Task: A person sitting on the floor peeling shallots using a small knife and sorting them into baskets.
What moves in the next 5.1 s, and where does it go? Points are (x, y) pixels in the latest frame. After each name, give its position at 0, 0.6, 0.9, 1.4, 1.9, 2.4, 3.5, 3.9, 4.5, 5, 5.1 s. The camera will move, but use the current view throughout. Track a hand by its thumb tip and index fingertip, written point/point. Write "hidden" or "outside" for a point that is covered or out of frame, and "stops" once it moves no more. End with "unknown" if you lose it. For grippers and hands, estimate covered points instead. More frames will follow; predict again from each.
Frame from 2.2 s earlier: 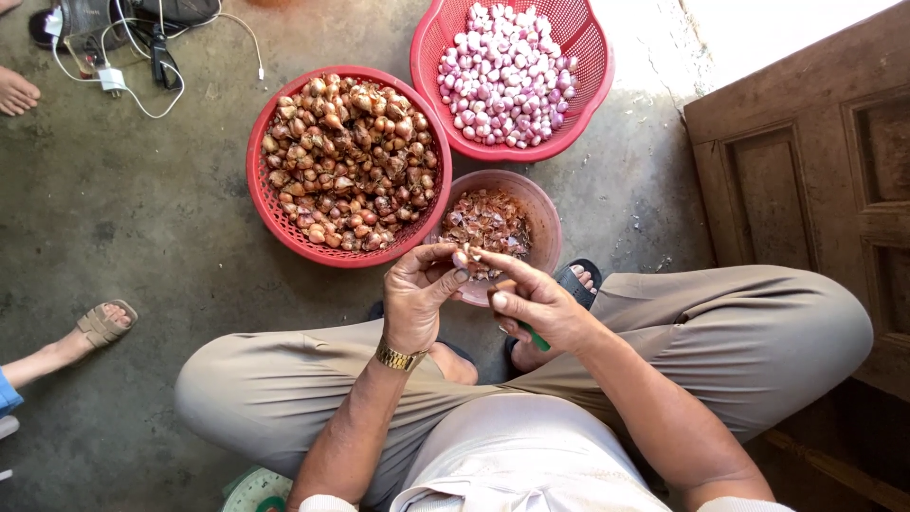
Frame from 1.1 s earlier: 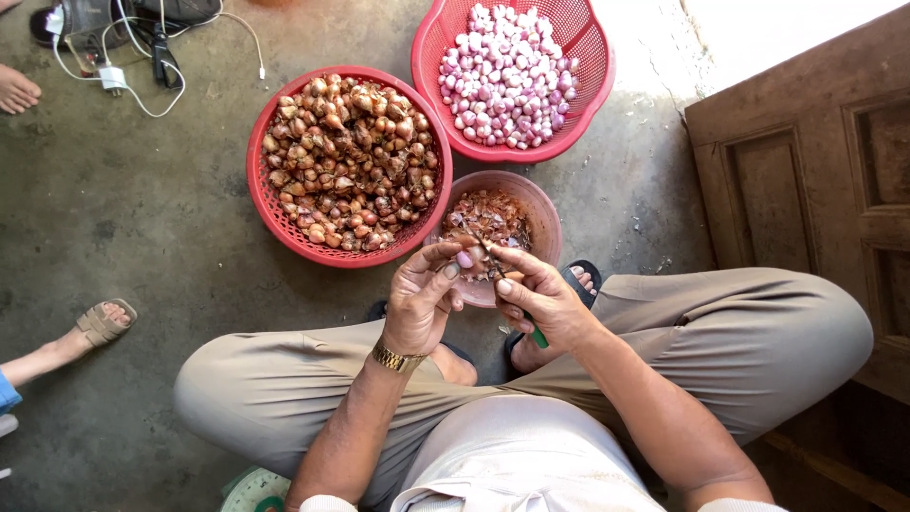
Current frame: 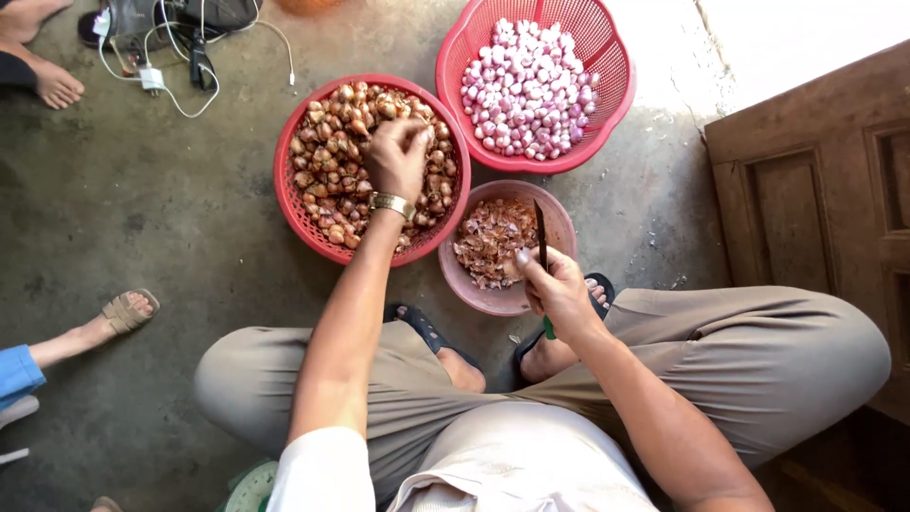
small green-handled knife: (545, 267) (522, 287) (521, 291) (525, 268) (525, 268) (534, 271) (516, 301) (522, 298) (511, 303) (521, 304) (515, 291)
small slender shallot: hidden hidden hidden (487, 256) (486, 285) (475, 273) (481, 277) (471, 270) (476, 267) stops
left hand: (426, 135)/(426, 127) (441, 172)/(439, 161) (440, 176)/(432, 169) (494, 265)/(492, 238) (495, 293)/(492, 274) (490, 285)/(479, 266) (494, 290)/(481, 275) (463, 274)/(469, 261) (476, 280)/(463, 265) (488, 282)/(480, 266) (480, 275)/(479, 258)
right hand: (523, 254)/(520, 267) (508, 280)/(498, 244) (509, 278)/(500, 240) (514, 265)/(519, 221) (500, 288)/(515, 224) (515, 273)/(516, 222) (507, 304)/(490, 265) (513, 284)/(499, 253) (503, 309)/(485, 260) (513, 295)/(496, 264) (514, 292)/(500, 260)

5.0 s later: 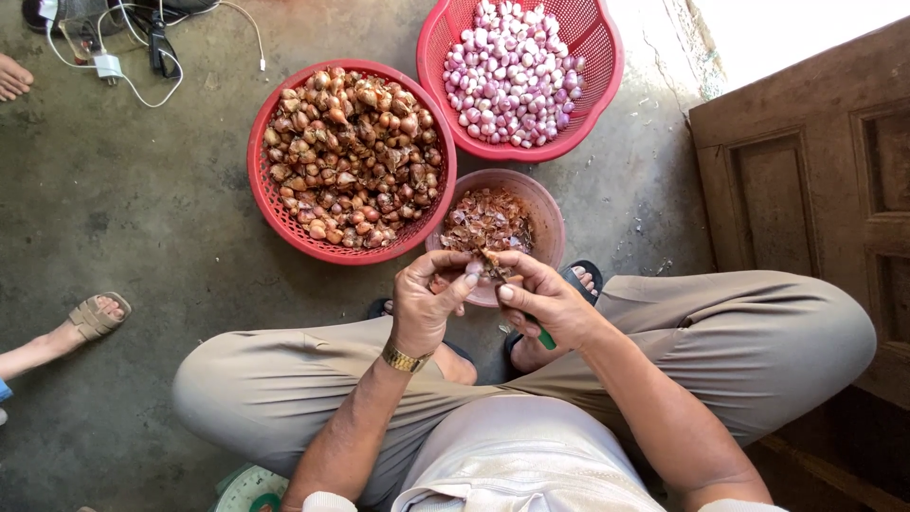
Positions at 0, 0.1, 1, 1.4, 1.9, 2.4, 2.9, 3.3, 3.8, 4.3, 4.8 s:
left hand: (480, 276)/(472, 260) (472, 270)/(470, 252) (474, 274)/(464, 262) (471, 269)/(467, 254) (466, 265)/(465, 250) (466, 262)/(463, 242) (467, 263)/(459, 244) (475, 268)/(459, 255) (464, 264)/(456, 251) stops
right hand: (507, 289)/(488, 257) (507, 285)/(492, 254) (499, 300)/(480, 261) (502, 293)/(487, 259) (503, 285)/(491, 249) (502, 285)/(493, 238) (506, 279)/(492, 242) (497, 302)/(479, 251) (505, 276)/(493, 238) (497, 295)/(479, 252) (491, 297)/(476, 251)

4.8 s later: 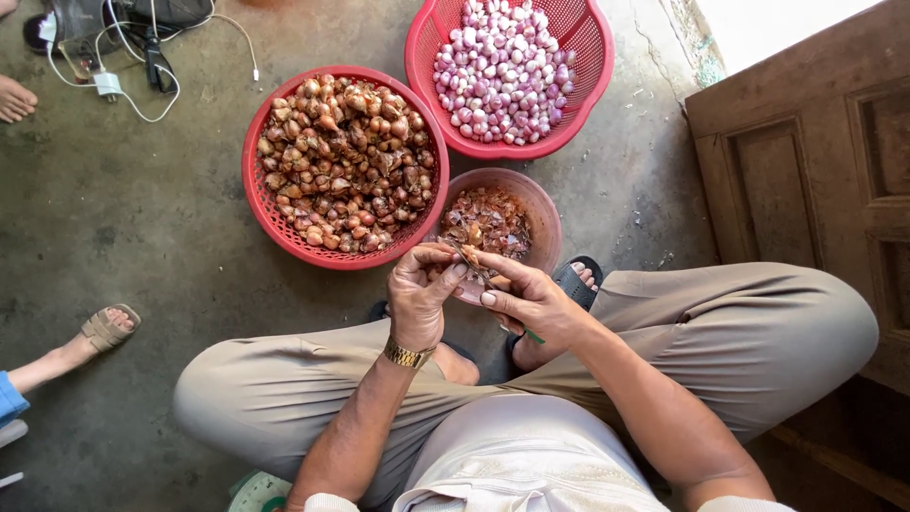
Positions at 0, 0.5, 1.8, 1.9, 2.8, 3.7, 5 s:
small green-handled knife: (498, 297) (512, 273) (492, 305) (490, 297) (498, 285) (500, 298) (501, 296)
small slender shallot: (462, 257) (477, 180) hidden hidden hidden hidden hidden
left hand: (463, 262)/(448, 258) (465, 174)/(472, 179) (453, 271)/(441, 253) (456, 273)/(442, 256) (459, 272)/(456, 254) (463, 274)/(460, 256) (470, 274)/(462, 254)
right hand: (486, 297)/(470, 251) (508, 249)/(496, 231) (487, 302)/(466, 252) (487, 301)/(466, 257) (492, 282)/(480, 259) (496, 293)/(474, 252) (492, 286)/(481, 258)

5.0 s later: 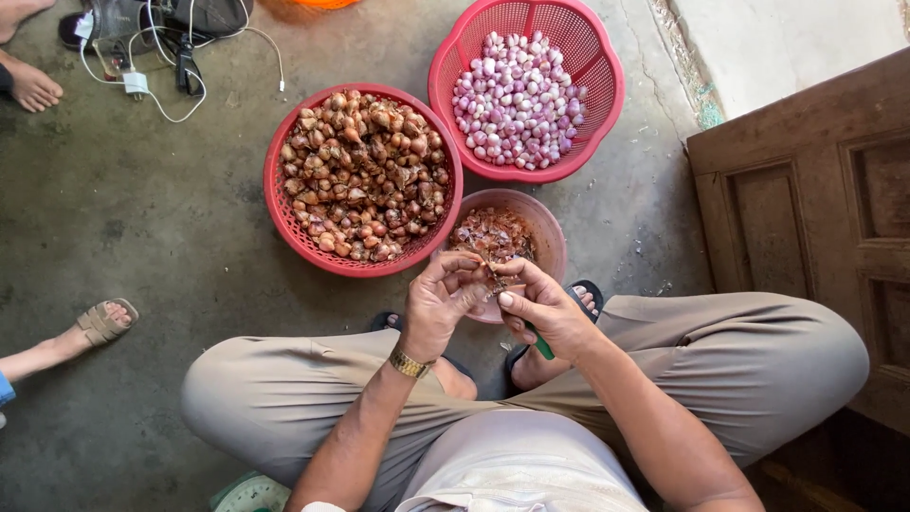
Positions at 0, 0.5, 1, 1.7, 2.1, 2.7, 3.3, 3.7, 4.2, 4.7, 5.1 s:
small green-handled knife: (513, 307) (520, 305) (516, 308) (515, 298) (516, 313) (515, 322) (518, 296) (525, 284) (543, 270) (529, 295) (532, 271)
brown unpeeled shallot: hidden hidden hidden hidden hidden hidden hidden hidden hidden (400, 171) (479, 284)
left hand: (485, 283)/(477, 264) (465, 273)/(467, 257) (475, 280)/(469, 267) (477, 281)/(471, 270) (479, 282)/(469, 264) (481, 286)/(470, 263) (468, 273)/(470, 259) (464, 265)/(467, 248) (407, 131)/(406, 126) (393, 159)/(396, 158) (479, 264)/(479, 257)
right hand: (505, 296)/(495, 269) (512, 294)/(498, 260) (506, 302)/(489, 263) (509, 296)/(494, 256) (505, 306)/(488, 267) (503, 315)/(485, 266) (512, 293)/(499, 256) (517, 273)/(512, 230) (523, 263)/(522, 275) (506, 284)/(501, 246) (500, 287)/(521, 221)

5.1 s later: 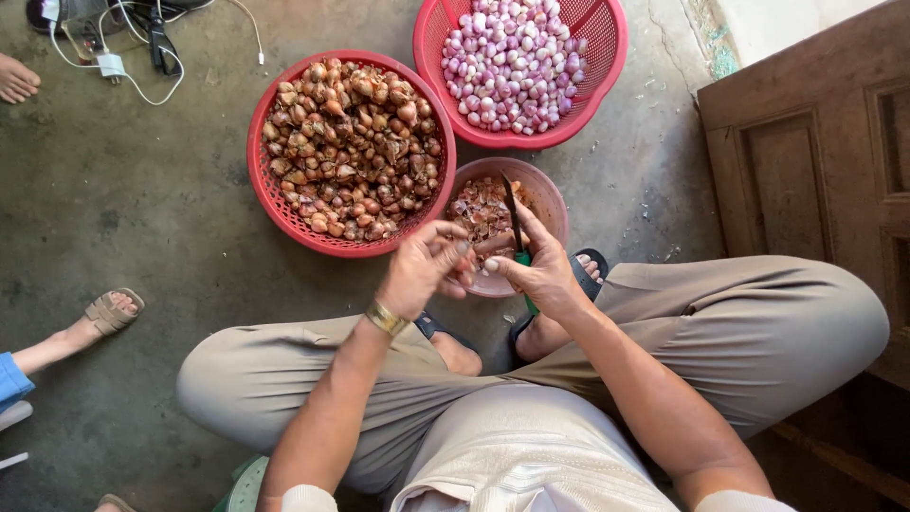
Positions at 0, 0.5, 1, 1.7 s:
small green-handled knife: (519, 245) (518, 245) (518, 248) (493, 283)
left hand: (465, 240)/(466, 232) (475, 277)/(480, 251) (483, 277)/(489, 242) (462, 268)/(452, 246)
right hand: (487, 263)/(506, 192) (483, 271)/(499, 196) (500, 255)/(499, 199) (491, 299)/(471, 249)

